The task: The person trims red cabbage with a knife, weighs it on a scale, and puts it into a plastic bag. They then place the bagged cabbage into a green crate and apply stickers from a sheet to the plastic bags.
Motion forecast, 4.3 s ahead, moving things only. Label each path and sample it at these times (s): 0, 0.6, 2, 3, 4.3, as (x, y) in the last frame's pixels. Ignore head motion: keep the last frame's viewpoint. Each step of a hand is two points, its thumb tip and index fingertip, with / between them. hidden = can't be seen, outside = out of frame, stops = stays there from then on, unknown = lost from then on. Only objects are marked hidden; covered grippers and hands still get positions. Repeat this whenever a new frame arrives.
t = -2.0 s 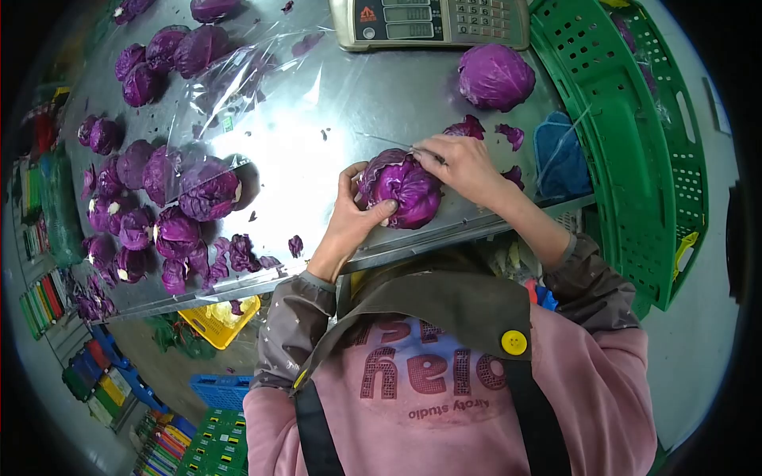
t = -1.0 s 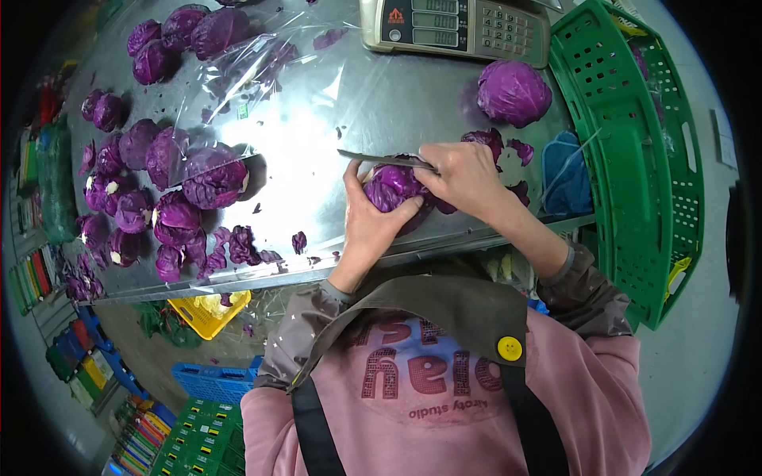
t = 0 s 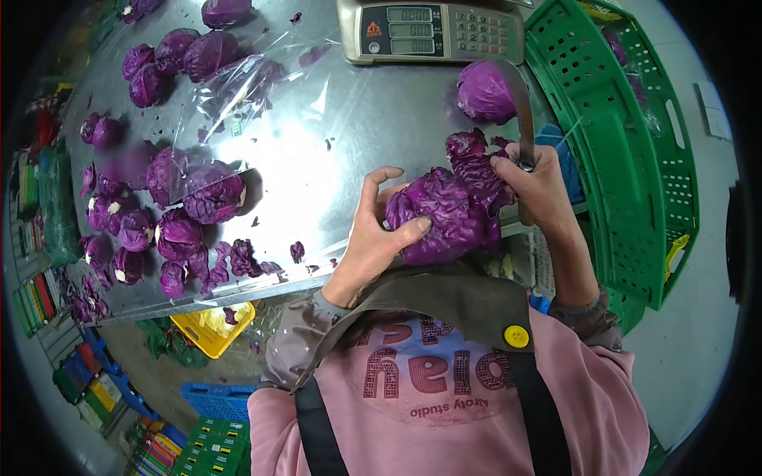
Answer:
red cabbage with pale cut stem: (438, 218) (345, 201) (447, 141) (399, 161) (433, 131)
knife with wooden handle: (525, 133) (540, 94) (485, 174) hidden hidden
clear plastic bag: (246, 119) (246, 119) (246, 119) (246, 127) (332, 135)
crinkled purple cabbage leaf: (482, 176) (507, 143) hidden hidden hidden
left hand: (424, 222)/(400, 173) (281, 205)/(330, 177) (360, 192)/(376, 191) (225, 129)/(250, 117) (158, 159)/(151, 162)
right hand: (494, 162)/(506, 176) (525, 123)/(542, 131) (466, 119)/(443, 122) (414, 225)/(397, 200) (439, 123)/(431, 81)

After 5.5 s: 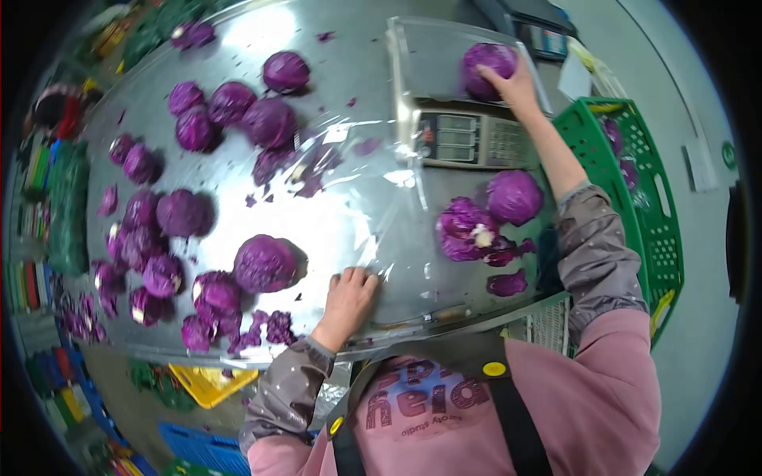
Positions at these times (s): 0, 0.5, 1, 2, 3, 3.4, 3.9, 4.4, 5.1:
round veined red cabbage: (489, 71) (495, 74) (495, 74) (520, 190) (501, 264) (511, 267) (512, 263) (498, 278) (491, 304)
clear plastic bag: (381, 232) (381, 232) (381, 232) (381, 232) (378, 226) (357, 216) (331, 203) (368, 228) (374, 218)
left hand: (367, 294)/(371, 281) (355, 289)/(366, 273) (355, 284)/(365, 267) (350, 269)/(355, 255) (422, 284)/(438, 264) (389, 238)/(382, 257) (333, 270)/(324, 270) (362, 279)/(368, 269) (385, 258)/(380, 254)
right hand: (478, 69)/(507, 48) (542, 87)/(543, 86) (535, 76)/(540, 73) (565, 183)/(537, 167) (544, 254)/(510, 239) (553, 261)/(518, 240) (553, 254)/(520, 238) (534, 269)/(504, 252) (516, 295)/(477, 269)

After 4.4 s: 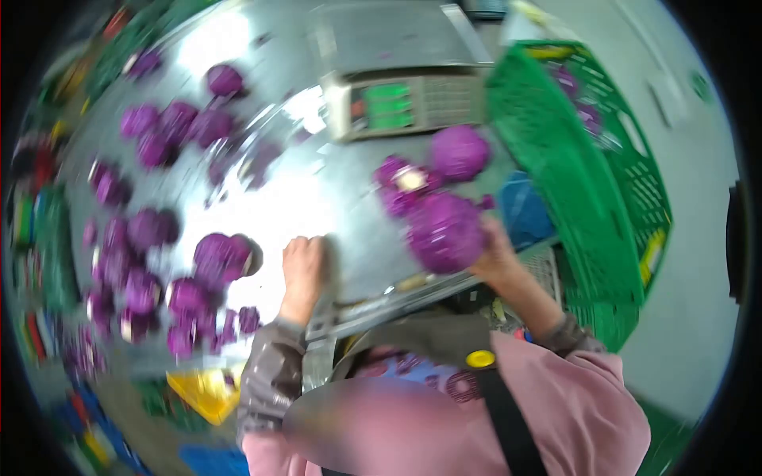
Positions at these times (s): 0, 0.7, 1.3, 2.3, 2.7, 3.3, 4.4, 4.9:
red cabbage with pale cut stem: (405, 184) (405, 184) (405, 184) (398, 185) (416, 185) (378, 192) (393, 235) (395, 243)
round veined red cabbage: (445, 233) (436, 259) (346, 237) (277, 209) stops
clear plastic bag: (316, 208) (321, 196) (336, 219) (314, 222) (312, 220) (308, 213) (313, 211) (338, 213)
left hand: (314, 258)/(318, 247) (329, 232)/(326, 230) (362, 258)/(368, 246) (294, 215)/(309, 204) (297, 213)/(311, 202) (313, 204)/(327, 192) (327, 219)/(340, 213) (374, 236)/(377, 220)
right hand: (482, 217)/(451, 207) (459, 245)/(419, 226) (384, 238)/(370, 228) (398, 193)/(396, 154) (436, 176)/(421, 160) (427, 184)/(371, 178) (420, 212)/(369, 217) (385, 248)/(397, 202)

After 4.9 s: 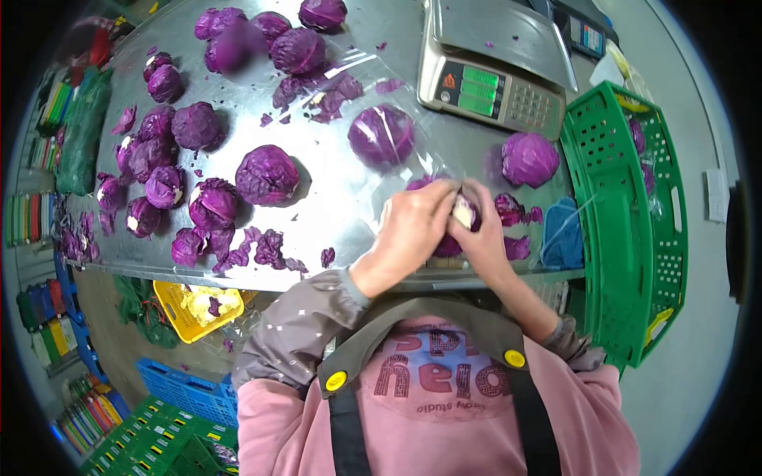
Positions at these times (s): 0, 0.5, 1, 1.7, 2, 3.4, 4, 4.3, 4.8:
red cabbage with pale cut stem: (448, 218) (406, 200) (383, 169) (375, 108) (374, 120) stops
round veined red cabbage: (381, 136) (381, 136) (380, 155) (380, 167) (376, 176) stops
clear plastic bag: (411, 167) (414, 183) (433, 139) (414, 167) (408, 174) (387, 187) (387, 194) (393, 192) (382, 174)
left hand: (448, 198)/(454, 184) (394, 183)/(407, 177) (329, 38)/(352, 46) (379, 190)/(371, 171) (382, 224)/(352, 213) (367, 250)/(386, 247) (372, 258)/(386, 259) (354, 271)/(369, 270) (386, 243)/(370, 216)
right hand: (448, 215)/(469, 177) (438, 198)/(461, 160) (504, 93)/(503, 108) (457, 189)/(464, 182) (461, 208)/(476, 206) (397, 264)/(407, 249) (407, 273)/(391, 261) (461, 209)/(447, 195) (424, 184)/(409, 176)

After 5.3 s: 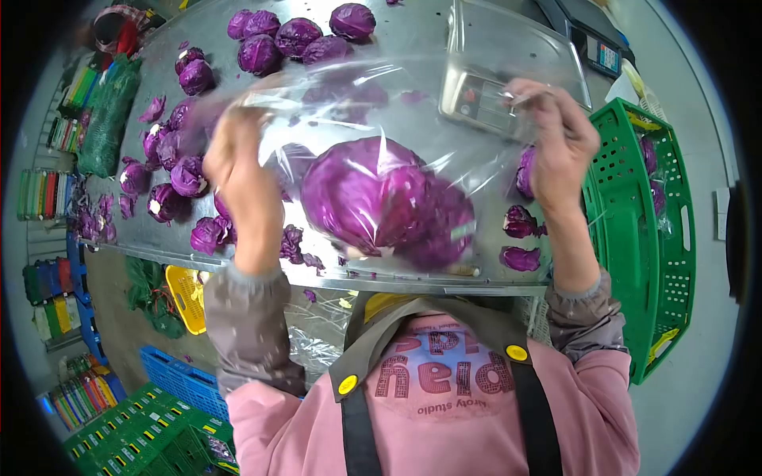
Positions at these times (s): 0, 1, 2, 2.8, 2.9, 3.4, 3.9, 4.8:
red cabbage with pale cut stem: (367, 196) (452, 187) (457, 176) (654, 193) (651, 184) (656, 187) (656, 187) hidden
round veined red cabbage: (437, 224) (412, 225) (386, 205) (632, 225) (628, 218) (646, 220) hidden hidden
smooth bright purple cabbage: (530, 173) (530, 173) (530, 173) (530, 173) (530, 173) (530, 173) (543, 172) (461, 196)
clear plastic bag: (381, 161) (431, 205) (445, 194) (659, 211) (655, 205) (658, 202) (661, 195) hidden
clear plastic bag: hidden (373, 116) (373, 116) (373, 116) (373, 116) (373, 116) (383, 124) (412, 171)
left hand: (254, 110)/(280, 101) (370, 221)/(377, 235) (428, 210)/(405, 165) (679, 163)/(663, 162) (676, 165)/(660, 163) (617, 178)/(617, 174) (393, 167)/(393, 158) (424, 160)/(428, 159)
right hand: (528, 101)/(507, 104) (471, 194)/(478, 194) (488, 155)/(482, 138) (668, 233)/(649, 230) (661, 232)/(645, 232) (680, 212)/(676, 206) (548, 172)/(558, 150) (498, 179)/(467, 166)

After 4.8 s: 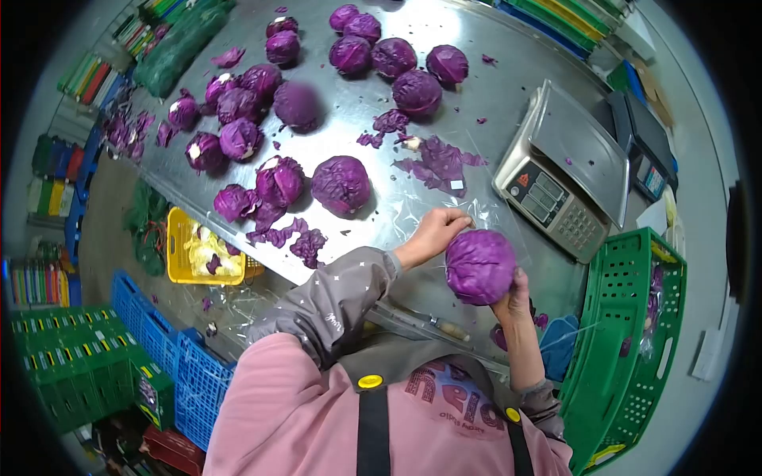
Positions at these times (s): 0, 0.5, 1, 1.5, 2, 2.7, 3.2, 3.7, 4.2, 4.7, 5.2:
smooth bright purple cabbage: (481, 267) (444, 221) (441, 213) (441, 213) (448, 219) (459, 228) (456, 214) (466, 203) stops
dark red cabbage: (417, 94) (417, 94) (417, 94) (419, 93) (543, 210) (460, 277) (444, 271) (445, 258) stops
clear plastic bag: (446, 226) (465, 245) (456, 241) (429, 215) (476, 301) (457, 256) (444, 244) (458, 250) (453, 257) stops
left hand: (467, 226)/(469, 226) (481, 236)/(487, 234) (413, 179)/(434, 182) (421, 183)/(444, 189) (478, 177)/(492, 186) (496, 306)/(503, 298) (409, 296)/(407, 292) (425, 309)/(425, 304) (406, 299)/(408, 312) (397, 298)/(394, 308) (402, 312)/(428, 303)
right hand: (523, 268)/(500, 244) (522, 252)/(520, 245) (496, 96)/(497, 80) (412, 97)/(427, 75) (619, 208)/(557, 161) (481, 289)/(469, 281) (463, 261)/(464, 252) (447, 290)/(461, 242) (411, 324)/(419, 310) (490, 400)/(485, 389) (485, 322)/(479, 310)

